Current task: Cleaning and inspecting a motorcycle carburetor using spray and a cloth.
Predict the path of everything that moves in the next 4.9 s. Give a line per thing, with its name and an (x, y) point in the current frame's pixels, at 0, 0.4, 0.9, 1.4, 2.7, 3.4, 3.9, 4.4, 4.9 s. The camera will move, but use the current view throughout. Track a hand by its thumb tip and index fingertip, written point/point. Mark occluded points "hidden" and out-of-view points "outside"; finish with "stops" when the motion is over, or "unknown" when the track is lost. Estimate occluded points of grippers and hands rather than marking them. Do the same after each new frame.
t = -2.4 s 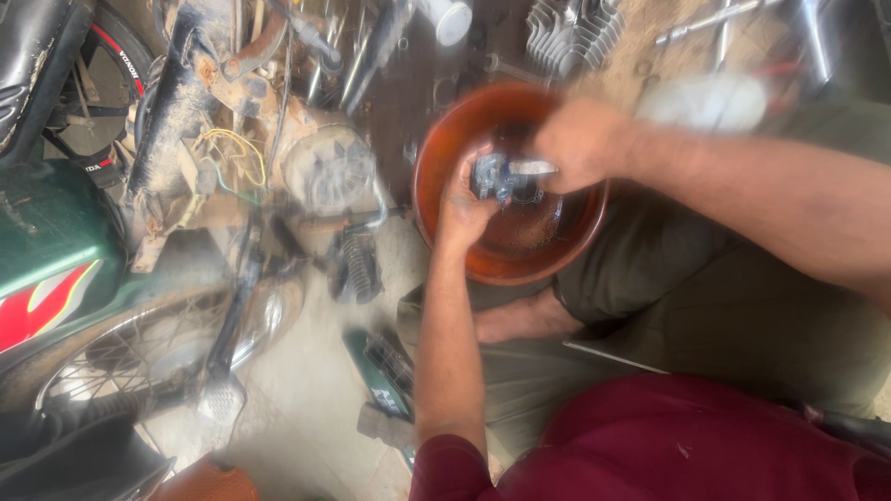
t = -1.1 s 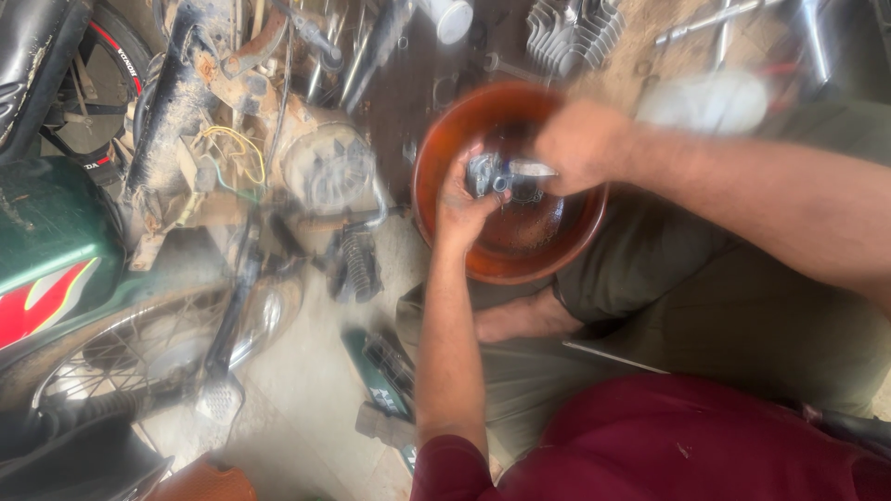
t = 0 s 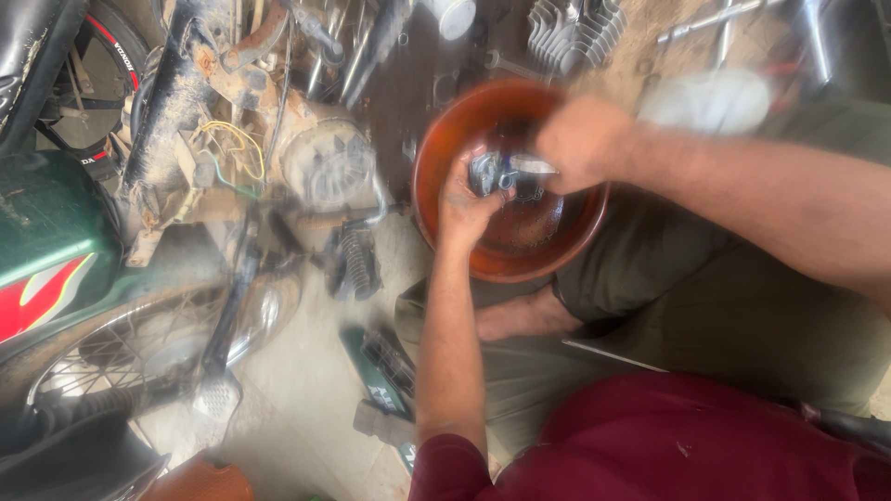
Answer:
left hand: (511, 190)/(486, 148) (512, 190)/(485, 147) (513, 190)/(487, 146) (515, 191)/(489, 147) (516, 191)/(489, 148) (517, 194)/(495, 146) (519, 196)/(507, 153) stops

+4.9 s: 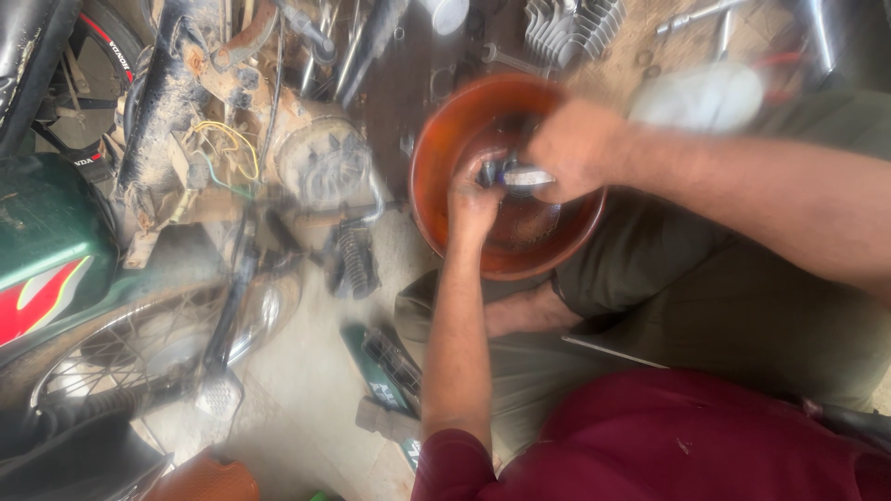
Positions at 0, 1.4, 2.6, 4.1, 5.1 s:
grey metal carburetor body: (493, 174) (497, 162) (498, 153) (488, 153) (487, 150)
small brush with silver ferrule and blue tip: (528, 177) (537, 166) (535, 169) (533, 155) (534, 147)
left hand: (498, 189)/(502, 154) (477, 153)/(484, 143) (482, 157)/(479, 147) (472, 158)/(453, 138) (480, 165)/(460, 139)
right hand: (544, 195)/(563, 168) (554, 187)/(563, 162) (548, 186)/(562, 160) (549, 177)/(544, 143) (548, 168)/(549, 140)

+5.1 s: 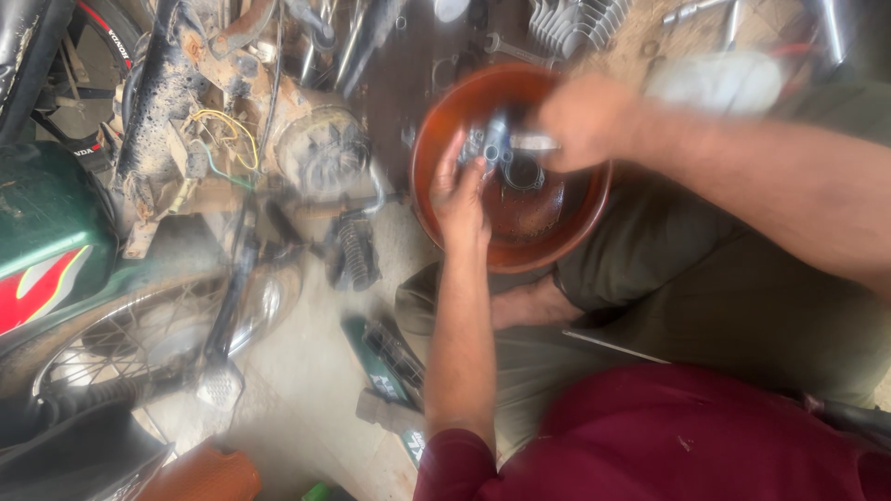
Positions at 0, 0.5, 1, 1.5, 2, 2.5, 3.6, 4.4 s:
grey metal carburetor body: (489, 145) (487, 145) (488, 145) (489, 148) (494, 154) (497, 159) (505, 163) (509, 152)
small brush with silver ferrule and blue tip: (536, 142) (535, 144) (537, 142) (540, 144) (535, 151) (534, 153) (538, 156) (539, 164)
left hand: (481, 160)/(460, 133) (484, 162)/(460, 134) (482, 163)/(459, 136) (494, 170)/(463, 132) (505, 178)/(484, 130) (508, 179)/(489, 131) (513, 184)/(492, 122) (520, 182)/(496, 125)
right hand: (550, 163)/(551, 134) (552, 167)/(553, 133) (554, 160)/(547, 131) (554, 165)/(542, 135) (553, 171)/(541, 145) (552, 172)/(548, 145) (555, 178)/(545, 158) (555, 184)/(549, 160)

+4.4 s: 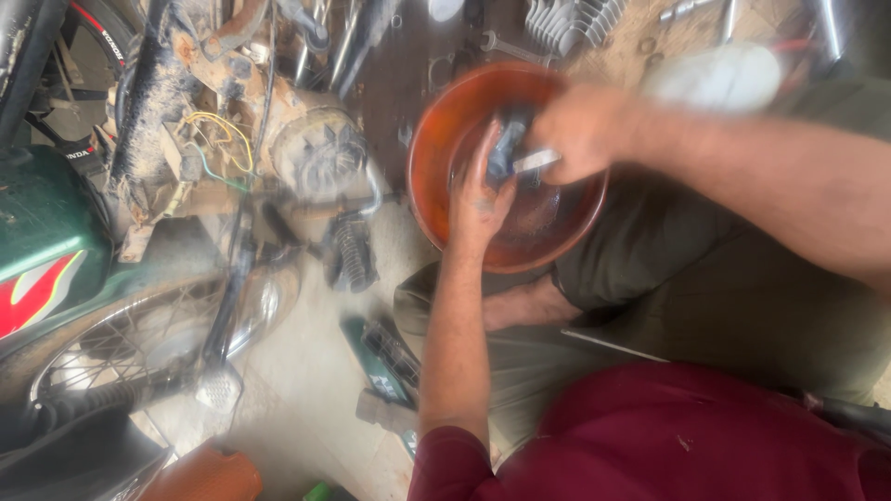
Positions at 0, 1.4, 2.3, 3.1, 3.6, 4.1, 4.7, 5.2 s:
grey metal carburetor body: (505, 149) (479, 148) (484, 155) (477, 157) stops
small brush with silver ferrule and blue tip: (536, 160) (545, 136) (534, 152) (526, 160) (538, 151) (529, 155) stops
left hand: (517, 179)/(493, 122) (473, 175)/(452, 133) (474, 149)/(457, 134) (480, 156)/(461, 135) (489, 172)/(464, 133) (497, 175)/(473, 132) (480, 168)/(462, 136) (469, 156)/(452, 134)
right hand: (552, 180)/(546, 157) (560, 158)/(540, 133) (552, 175)/(549, 148) (545, 181)/(552, 152) (558, 172)/(545, 146) (548, 175)/(541, 143) (550, 176)/(542, 151) (546, 179)/(544, 152)

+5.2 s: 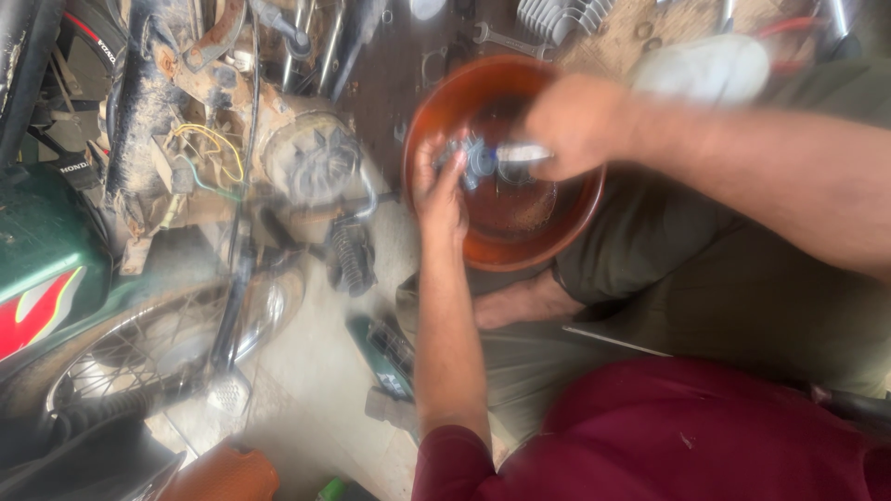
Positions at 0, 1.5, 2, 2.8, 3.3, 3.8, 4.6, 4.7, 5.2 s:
small brush with silver ferrule and blue tip: (522, 153) (518, 160) (515, 165) (513, 162) (514, 167) stops
left hand: (463, 154)/(445, 134) (454, 155)/(453, 133) (463, 152)/(465, 130) stops
right hand: (541, 174)/(538, 147) (533, 178)/(524, 148) (530, 182)/(530, 152) (530, 182)/(532, 152) (532, 184)/(530, 156) stops

